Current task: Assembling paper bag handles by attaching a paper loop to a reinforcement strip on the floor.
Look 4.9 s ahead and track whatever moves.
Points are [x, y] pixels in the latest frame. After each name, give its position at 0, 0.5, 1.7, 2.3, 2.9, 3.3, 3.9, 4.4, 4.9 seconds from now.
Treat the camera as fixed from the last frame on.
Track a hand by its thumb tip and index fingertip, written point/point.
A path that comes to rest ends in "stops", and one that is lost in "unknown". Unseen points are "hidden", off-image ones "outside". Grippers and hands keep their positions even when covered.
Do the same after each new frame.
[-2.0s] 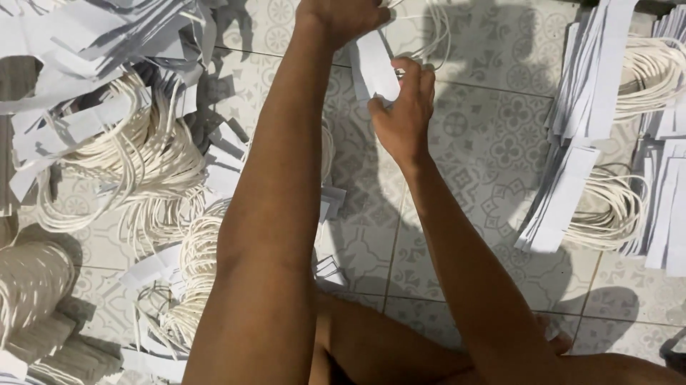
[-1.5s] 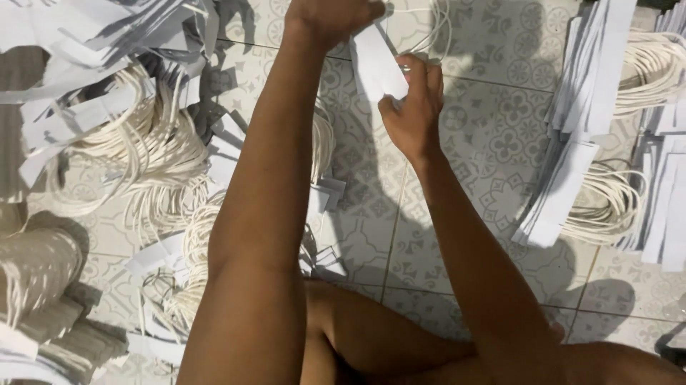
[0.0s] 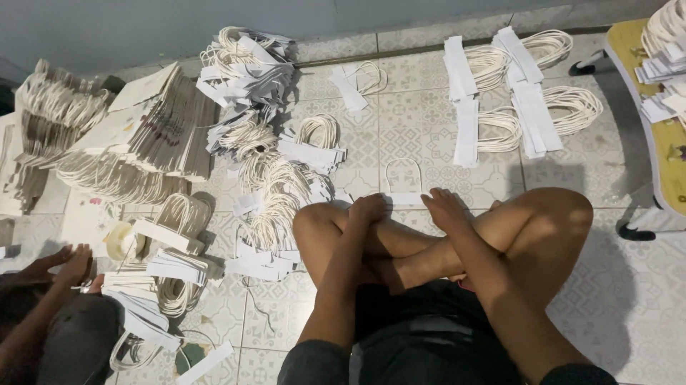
white paper strip with cord loop handle: [404, 196] [402, 195] [395, 170] [404, 154] [404, 156] stops
left hand: [384, 213]/[383, 205] [384, 212]/[380, 203] [379, 191]/[381, 180] [381, 178]/[381, 170] [382, 178]/[382, 166] [379, 180]/[382, 167] [378, 179]/[381, 168] [374, 183]/[380, 170] [372, 186]/[379, 170]
right hand: [434, 204]/[422, 198] [427, 207]/[418, 195] [405, 182]/[406, 166] [384, 177]/[382, 155] [387, 173]/[392, 156] [402, 171]/[411, 157] [416, 173]/[429, 160] stops

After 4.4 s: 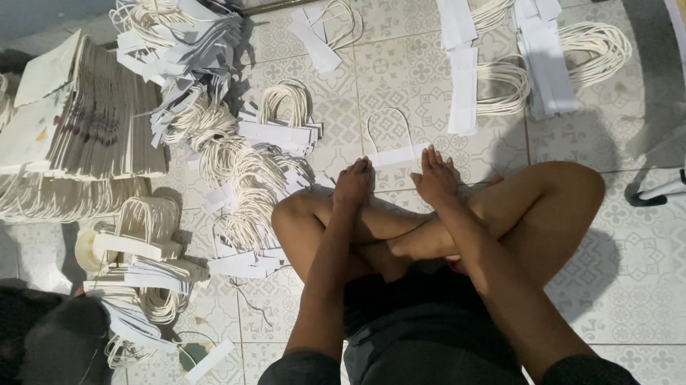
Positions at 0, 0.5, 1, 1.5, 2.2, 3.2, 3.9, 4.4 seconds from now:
left hand: [364, 182]/[369, 164] [362, 187]/[368, 166] [366, 178]/[368, 164] [369, 168]/[371, 155] [367, 167]/[372, 156] [361, 171]/[366, 155] [368, 171]/[371, 157] [368, 173]/[371, 161]
right hand: [411, 172]/[425, 150] [411, 173]/[424, 151] [409, 172]/[423, 150] [388, 167]/[392, 139] [370, 169]/[370, 143] [395, 161]/[402, 140] [405, 161]/[417, 142] [406, 163]/[417, 144]

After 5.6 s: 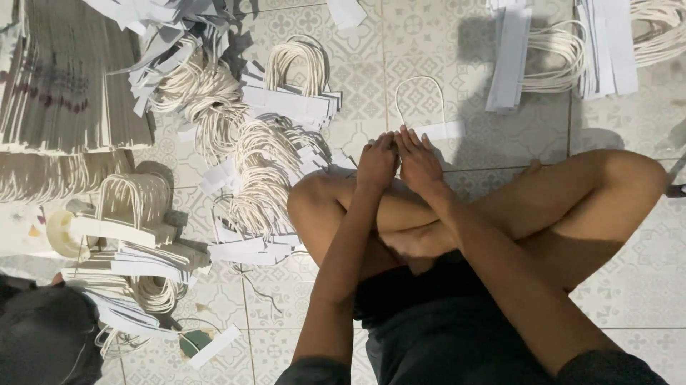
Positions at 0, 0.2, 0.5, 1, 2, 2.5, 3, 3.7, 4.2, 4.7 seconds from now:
white paper strip with cord loop handle: [427, 130] [427, 131] [425, 132] [420, 131] [413, 133] stops
left hand: [398, 155]/[396, 142] [398, 155]/[395, 142] [396, 156]/[393, 143] [385, 157]/[390, 142] [380, 155]/[383, 142] [411, 159]/[415, 137] [426, 159]/[426, 134] stops
right hand: [403, 160]/[396, 132] [402, 160]/[396, 132] [401, 160]/[394, 134] [415, 153]/[413, 129] [432, 155]/[435, 127] [429, 157]/[435, 129] [430, 154]/[436, 129] [433, 114]/[440, 87] [433, 93]/[437, 70] [434, 98]/[438, 75]

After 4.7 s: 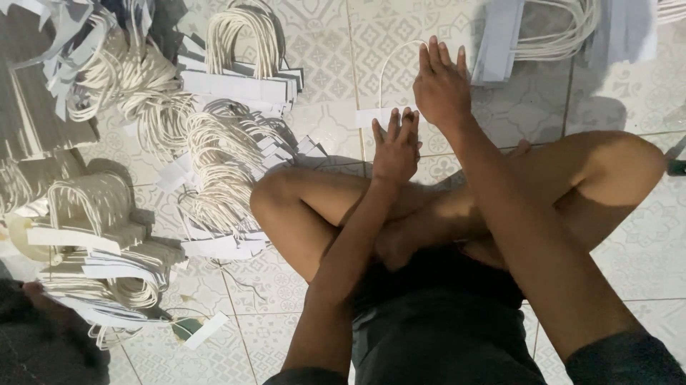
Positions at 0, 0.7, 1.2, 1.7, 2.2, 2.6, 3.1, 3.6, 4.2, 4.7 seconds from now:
right hand: [420, 77]/[424, 47] [419, 141]/[424, 114] [417, 140]/[422, 112] [416, 115]/[427, 84] [419, 70]/[424, 39] [419, 70]/[425, 40] [421, 108]/[429, 75] [422, 139]/[425, 113] [423, 132]/[428, 106] [418, 96]/[425, 67]

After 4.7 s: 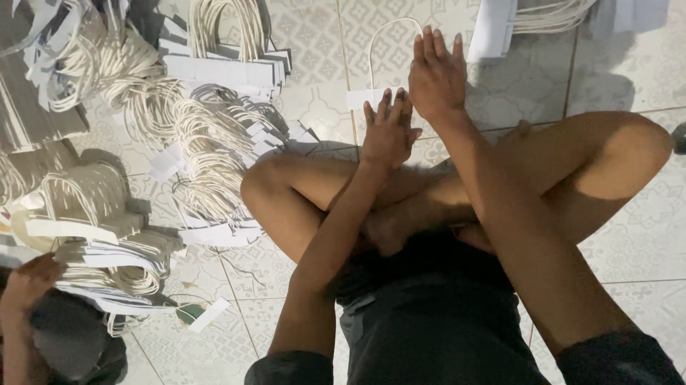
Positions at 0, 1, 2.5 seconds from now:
white paper strip with cord loop handle: [391, 95] [392, 96] [394, 114]
left hand: [417, 130]/[406, 95] [415, 132]/[408, 96] [359, 128]/[361, 114]
right hand: [413, 70]/[420, 38] [414, 74]/[420, 42] [419, 124]/[415, 103]

